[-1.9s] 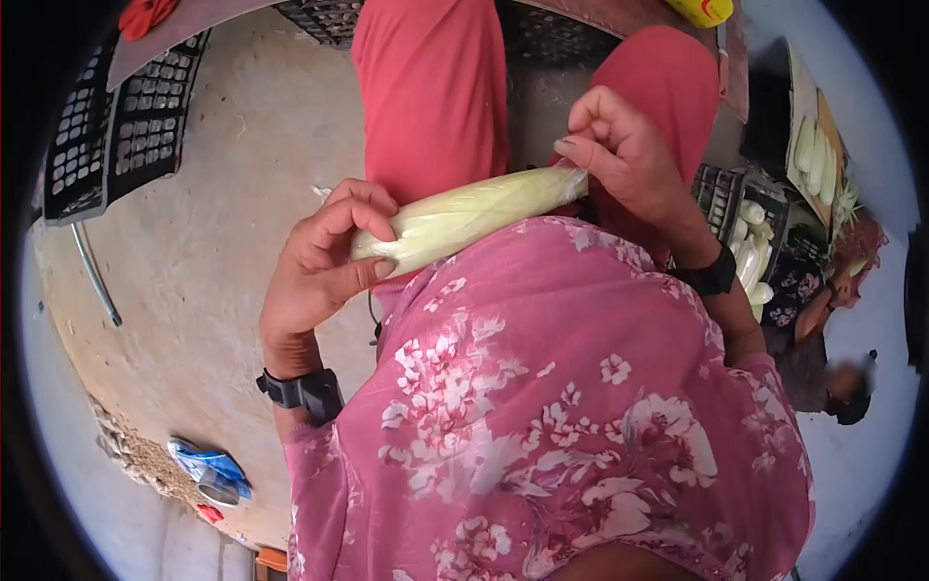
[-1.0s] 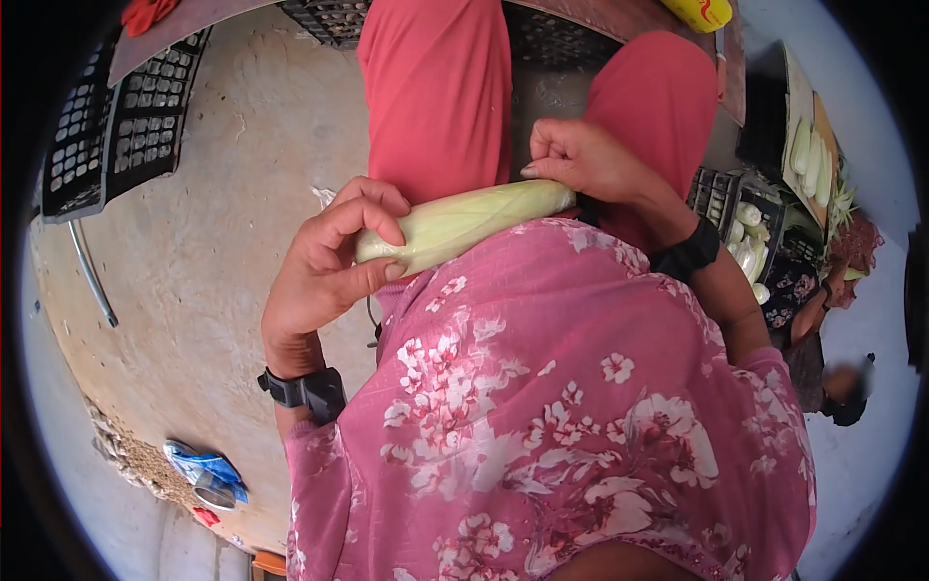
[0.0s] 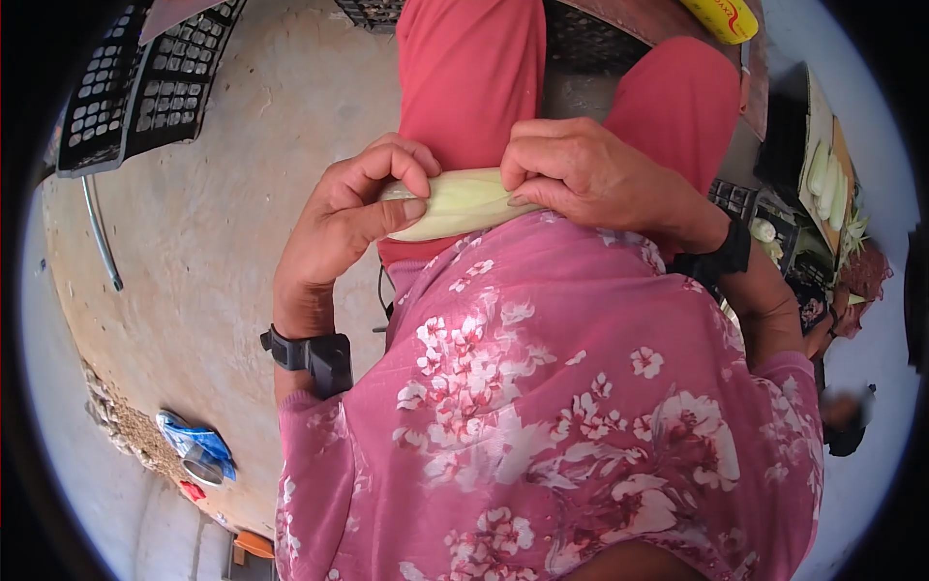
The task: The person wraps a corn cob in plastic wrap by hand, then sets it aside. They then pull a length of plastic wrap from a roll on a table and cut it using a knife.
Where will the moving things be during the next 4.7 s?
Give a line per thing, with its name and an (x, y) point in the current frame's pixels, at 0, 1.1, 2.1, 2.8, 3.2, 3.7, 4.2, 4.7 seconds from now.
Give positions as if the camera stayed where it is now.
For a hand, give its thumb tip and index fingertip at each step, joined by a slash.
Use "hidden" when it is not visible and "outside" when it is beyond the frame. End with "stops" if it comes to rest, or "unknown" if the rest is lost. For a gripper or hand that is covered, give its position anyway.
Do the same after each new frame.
pale green corn cob in plastic wrap: (473, 200) (470, 198) (463, 204) (462, 205) (462, 209) (451, 213) (381, 187) (374, 188)
left hand: (419, 211)/(421, 199) (424, 188)/(427, 182) (419, 248)/(392, 232) (404, 228)/(380, 233) (401, 240)/(380, 240) (405, 258)/(379, 256) (325, 229)/(296, 229) (299, 180)/(282, 174)
right hand: (525, 193)/(532, 183) (483, 214)/(483, 169) (491, 219)/(483, 173) (495, 217)/(488, 171) (502, 222)/(489, 177) (495, 231)/(474, 171) (431, 239)/(422, 143) (441, 156)/(436, 116)

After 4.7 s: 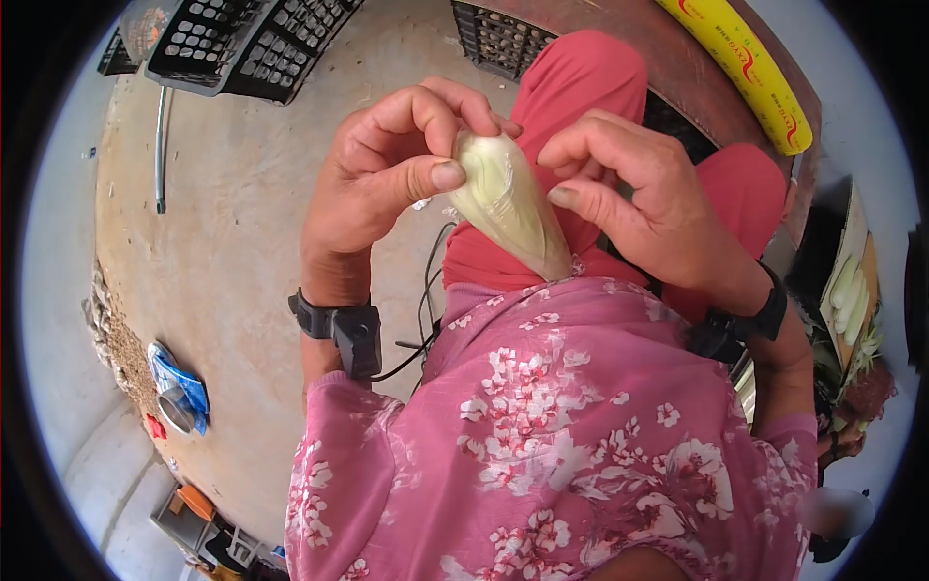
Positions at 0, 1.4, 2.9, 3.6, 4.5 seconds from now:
pale green corn cob in plastic wrap: (511, 203) (544, 201) (556, 211) (564, 202) (561, 213)
left hand: (459, 174)/(435, 163) (532, 164)/(505, 141) (548, 174)/(527, 152) (529, 177)/(511, 153) (523, 174)/(493, 160)
right hand: (557, 198)/(563, 167) (589, 182)/(599, 191) (568, 150)/(571, 154) (615, 227)/(579, 152) (559, 170)/(580, 156)

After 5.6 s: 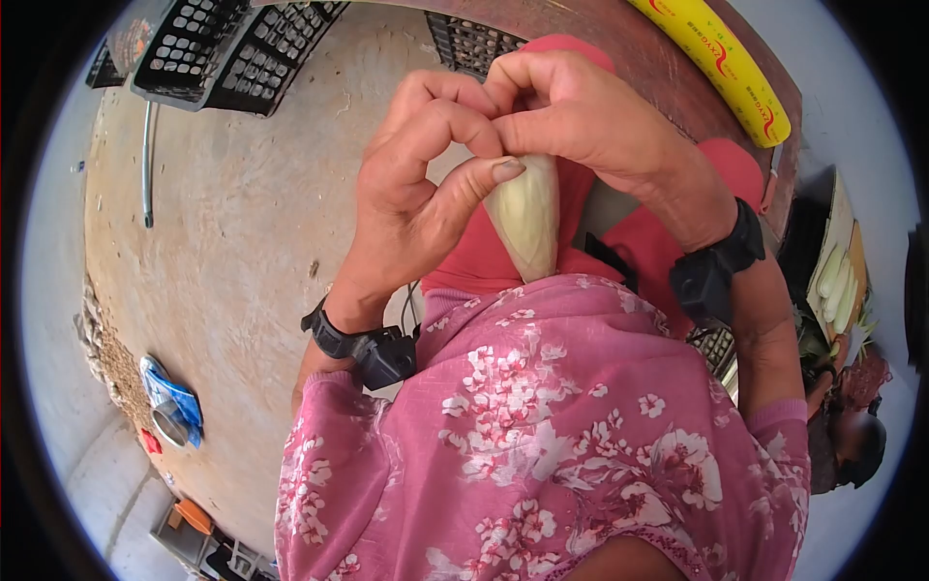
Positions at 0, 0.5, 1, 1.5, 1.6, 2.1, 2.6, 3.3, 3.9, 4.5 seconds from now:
pale green corn cob in plastic wrap: (524, 209) (515, 200) (497, 202) (501, 208) (507, 209) (514, 212) (522, 208) (528, 209) (526, 209) (519, 202)
left hand: (512, 166)/(492, 153) (491, 134)/(478, 101) (449, 139)/(480, 126) (459, 142)/(491, 121) (472, 149)/(502, 131) (486, 149)/(518, 126) (498, 155)/(531, 132) (510, 153)/(540, 135) (503, 143)/(532, 126) (481, 128)/(526, 124)
right hand: (493, 138)/(490, 126) (507, 97)/(488, 98) (550, 141)/(546, 126) (527, 173)/(525, 153) (531, 160)/(528, 144) (538, 190)/(556, 183) (563, 185)/(582, 164) (555, 170)/(570, 153) (548, 184)/(563, 174) (569, 113)/(571, 106)

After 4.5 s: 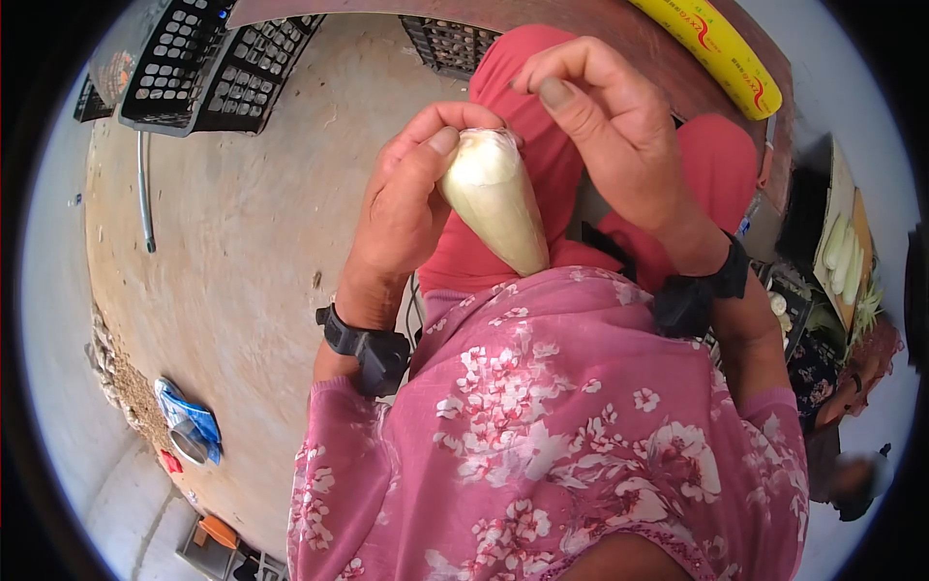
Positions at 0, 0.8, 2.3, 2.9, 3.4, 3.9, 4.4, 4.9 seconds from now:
pale green corn cob in plastic wrap: (495, 200) (496, 207) (490, 130) (544, 147) (587, 165) (574, 57) (674, 47) (644, 145)
left hand: (448, 130)/(496, 121) (440, 110)/(490, 107) (374, 55)/(437, 48) (363, 45)/(476, 44) (456, 65)/(485, 87) (417, 68)/(472, 60) (629, 159)/(630, 97) (627, 49)/(661, 68)
right hand: (535, 105)/(537, 97) (515, 174)/(526, 162) (493, 195)/(502, 64) (556, 205)/(540, 81) (626, 93)/(561, 130) (609, 136)/(597, 50) (655, 58)/(616, 39) (642, 248)/(595, 202)

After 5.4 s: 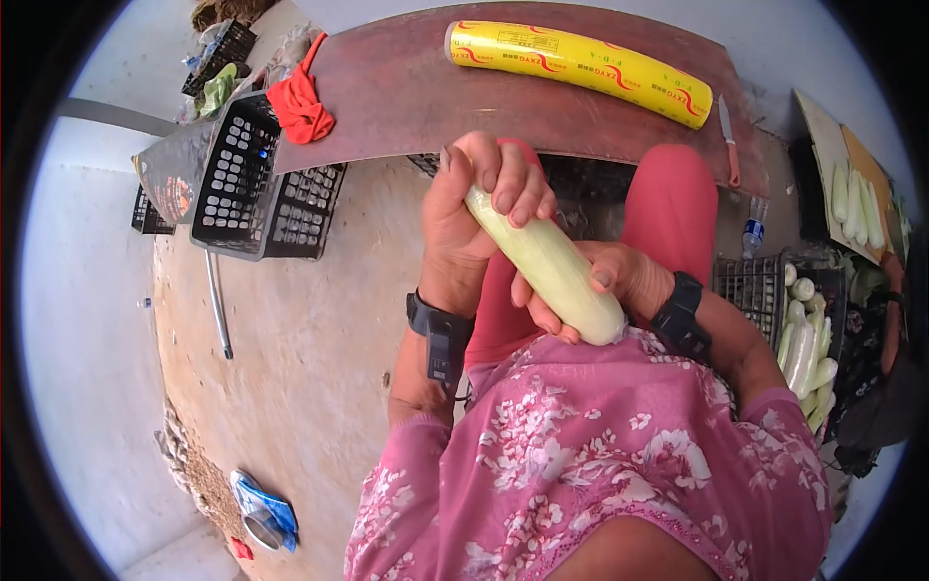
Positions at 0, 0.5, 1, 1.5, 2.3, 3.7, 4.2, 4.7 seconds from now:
pale green corn cob in plastic wrap: (547, 261) (526, 232) (524, 235) (540, 234) (535, 243) (541, 249) stops
left hand: (434, 147)/(479, 187) (452, 138)/(469, 139) (368, 142)/(400, 120) (472, 196)/(492, 148) (457, 200)/(454, 204) (474, 212)/(470, 207) (466, 216)/(463, 213) (446, 201)/(441, 205)
right hand: (603, 281)/(528, 303) (549, 294)/(541, 242) (592, 291)/(541, 270) (609, 285)/(554, 273) (606, 296)/(554, 279) (608, 282)/(554, 288) (597, 293)/(555, 282) (598, 296)/(552, 286)

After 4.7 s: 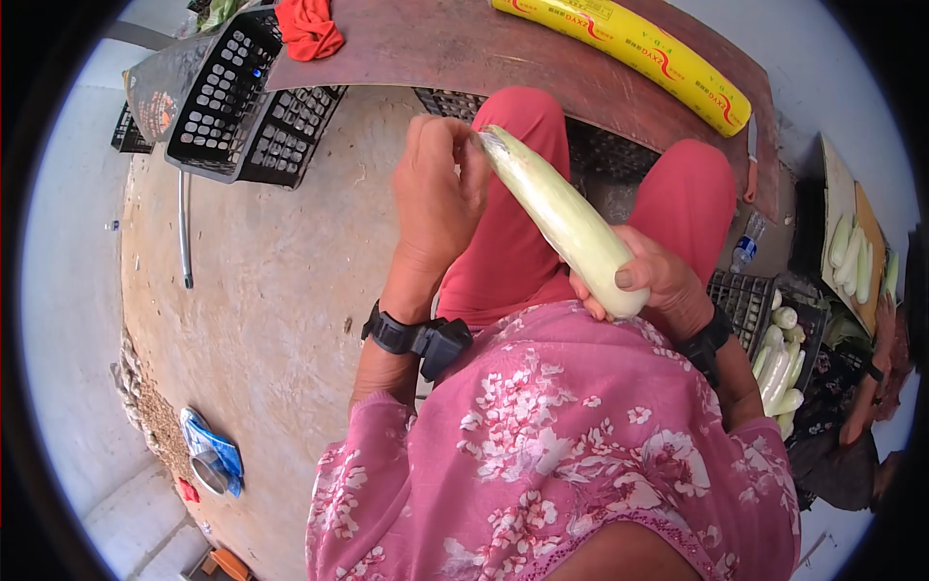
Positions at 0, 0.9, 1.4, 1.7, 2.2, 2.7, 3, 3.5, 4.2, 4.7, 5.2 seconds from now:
pale green corn cob in plastic wrap: (568, 221) (562, 224) (562, 228) (560, 230) (569, 226) (591, 212) (583, 218) (585, 218) (590, 217) (594, 211) (581, 215)
left hand: (471, 138)/(464, 140) (479, 139)/(478, 147) (483, 152)/(474, 141) (473, 147)/(470, 141) (460, 126)/(485, 137) (427, 110)/(465, 127) (514, 131)/(501, 115) (478, 123)/(486, 130) (516, 138)/(504, 142) (494, 122)/(510, 116) (524, 121)/(555, 113)
right hand: (627, 279)/(569, 257) (614, 285)/(573, 259) (605, 288)/(572, 260) (608, 290)/(569, 257) (647, 262)/(573, 269) (676, 245)/(585, 265) (669, 251)/(579, 270) (674, 254)/(583, 274) (673, 248)/(582, 270) (680, 240)/(586, 269) (665, 237)/(573, 264)

